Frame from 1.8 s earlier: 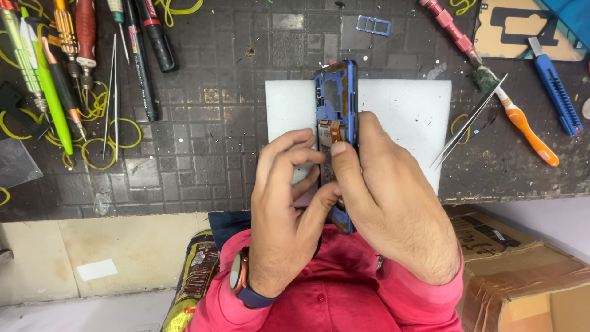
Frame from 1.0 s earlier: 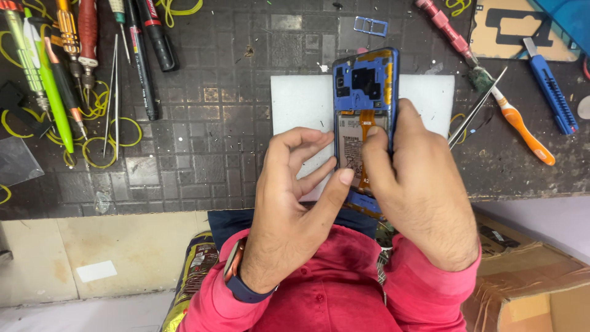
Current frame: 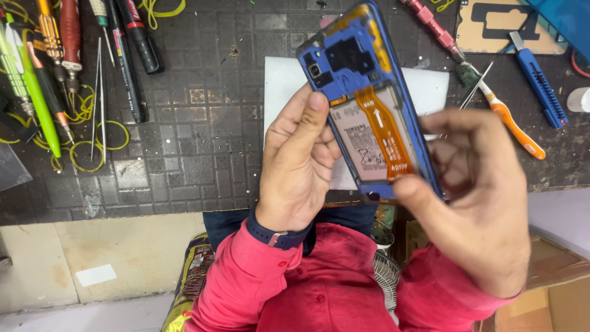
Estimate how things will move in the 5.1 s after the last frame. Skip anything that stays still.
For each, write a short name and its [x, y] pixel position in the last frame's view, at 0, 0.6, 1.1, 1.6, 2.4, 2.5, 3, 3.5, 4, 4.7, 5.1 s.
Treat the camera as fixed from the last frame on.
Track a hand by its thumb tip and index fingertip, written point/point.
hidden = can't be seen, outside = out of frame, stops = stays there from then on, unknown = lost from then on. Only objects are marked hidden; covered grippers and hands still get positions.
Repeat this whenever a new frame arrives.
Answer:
blue smartphone without back cover: [371, 106] [372, 99] [361, 98] [369, 112] [371, 119] [373, 119] [373, 118] [379, 139] [368, 116] [359, 102] [356, 103]
left hand: [315, 99]/[340, 76] [315, 99]/[337, 84] [307, 84]/[368, 63] [325, 90]/[360, 82] [335, 101]/[359, 81] [336, 98]/[362, 84] [333, 100]/[360, 88] [343, 97]/[381, 74] [327, 93]/[355, 84] [312, 91]/[340, 62] [306, 93]/[339, 70]
right hand: [398, 179]/[430, 122] [373, 180]/[388, 151] [357, 180]/[377, 153] [441, 88]/[429, 68] [390, 26]/[396, 57] [372, 38]/[388, 57] [369, 33]/[376, 59] [457, 89]/[430, 75] [455, 134]/[450, 106] [395, 175]/[406, 148] [359, 184]/[391, 148]

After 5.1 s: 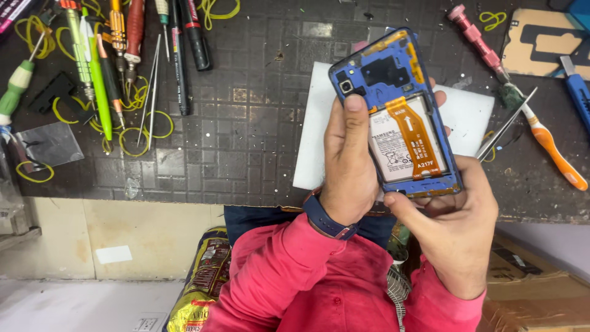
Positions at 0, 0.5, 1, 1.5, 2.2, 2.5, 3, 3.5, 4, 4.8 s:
blue smartphone without back cover: [396, 114] [395, 121] [399, 117] [407, 117] [433, 109] [435, 108] [433, 107] [422, 105] [416, 105] [286, 116]
left hand: [351, 101]/[384, 81] [355, 98]/[391, 82] [358, 98]/[402, 81] [356, 97]/[415, 87] [417, 137]/[424, 103] [421, 139]/[429, 99] [414, 131]/[422, 97] [408, 123]/[411, 103] [401, 125]/[404, 101] [265, 154]/[252, 100]
right hand: [390, 195]/[425, 162] [448, 189]/[429, 173] [447, 188]/[426, 167] [440, 184]/[438, 161] [470, 172]/[472, 143] [452, 176]/[476, 144] [396, 185]/[506, 158] [432, 187]/[453, 175] [491, 193]/[499, 185] [340, 70]/[340, 60]

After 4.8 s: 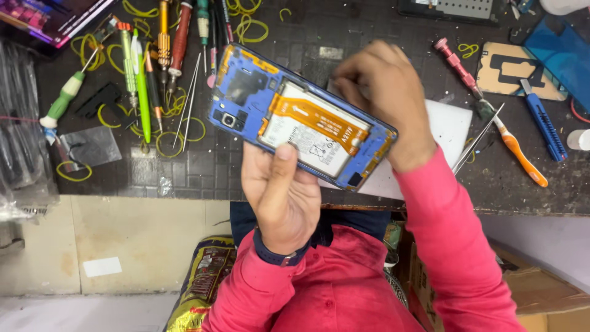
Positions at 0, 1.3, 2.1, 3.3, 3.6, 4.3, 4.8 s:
blue smartphone without back cover: [302, 117] [365, 132] [403, 167] [397, 155] [384, 150] [402, 177] [429, 187]
left hand: [286, 147]/[274, 104] [363, 156]/[357, 121] [396, 174]/[420, 155] [389, 164]/[401, 140] [352, 152]/[359, 129] [389, 189]/[392, 155] [431, 217]/[438, 193]
right hand: [344, 84]/[344, 76] [389, 171]/[387, 163] [412, 174]/[426, 161] [413, 160]/[427, 161] [412, 163]/[417, 153] [425, 174]/[449, 173] [429, 205]/[463, 191]

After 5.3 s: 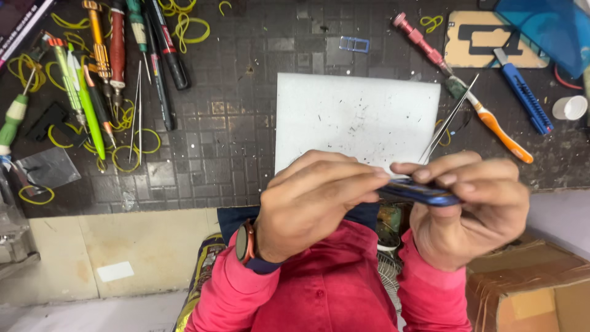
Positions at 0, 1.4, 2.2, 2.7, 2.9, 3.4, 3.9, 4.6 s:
blue smartphone without back cover: [392, 184] [350, 149] [317, 146] [313, 147] [311, 147] [321, 149] [358, 148] [369, 151]
left hand: [371, 191]/[388, 165] [327, 154]/[340, 140] [295, 151]/[299, 129] [287, 151]/[292, 136] [289, 149]/[291, 135] [292, 151]/[288, 136] [367, 165]/[381, 142] [369, 162]/[380, 147]
right hand: [437, 207]/[457, 186] [353, 148]/[362, 145] [317, 150]/[321, 135] [309, 146]/[313, 144] [311, 147]/[313, 144] [340, 158]/[350, 146] [393, 159]/[410, 149] [394, 161]/[419, 149]

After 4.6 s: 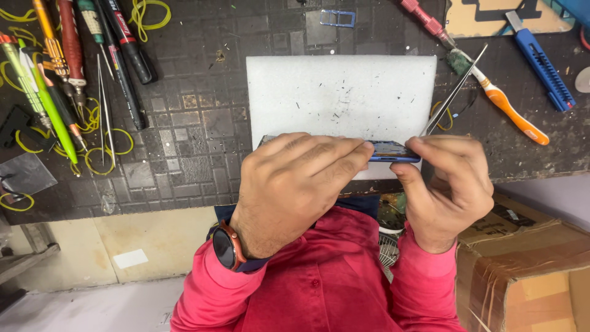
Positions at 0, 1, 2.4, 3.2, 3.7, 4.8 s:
blue smartphone without back cover: [355, 150] [392, 188] [340, 163] [352, 173] [365, 176] [350, 170]
left hand: [352, 166]/[365, 149] [368, 198]/[380, 182] [312, 175]/[310, 138] [328, 181]/[323, 155] [338, 190]/[332, 160] [312, 166]/[317, 149]
right hand: [387, 159]/[415, 145] [440, 228]/[459, 207] [389, 187]/[418, 167] [447, 177]/[417, 177] [390, 198]/[393, 174] [392, 205]/[384, 176]

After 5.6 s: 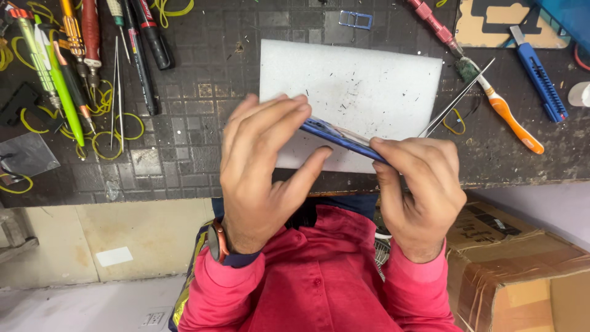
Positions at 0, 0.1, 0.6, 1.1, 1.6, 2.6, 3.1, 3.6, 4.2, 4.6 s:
blue smartphone without back cover: [350, 140] [342, 138] [353, 142] [400, 191] [377, 188] [371, 183] [379, 197] [382, 213] [302, 216] [294, 203]
left hand: [321, 150]/[299, 108] [317, 142]/[297, 104] [310, 133]/[302, 112] [333, 161]/[333, 139] [372, 214]/[363, 187] [357, 208]/[344, 185] [359, 204]/[363, 182] [358, 212]/[359, 203] [266, 218]/[260, 188] [248, 208]/[235, 164]
right hand: [377, 156]/[382, 140] [373, 154]/[377, 140] [377, 152]/[416, 149] [399, 216]/[473, 204] [383, 225]/[406, 189] [402, 219]/[425, 182] [431, 222]/[453, 195] [438, 252]/[486, 208] [343, 232]/[395, 216] [351, 214]/[377, 204]

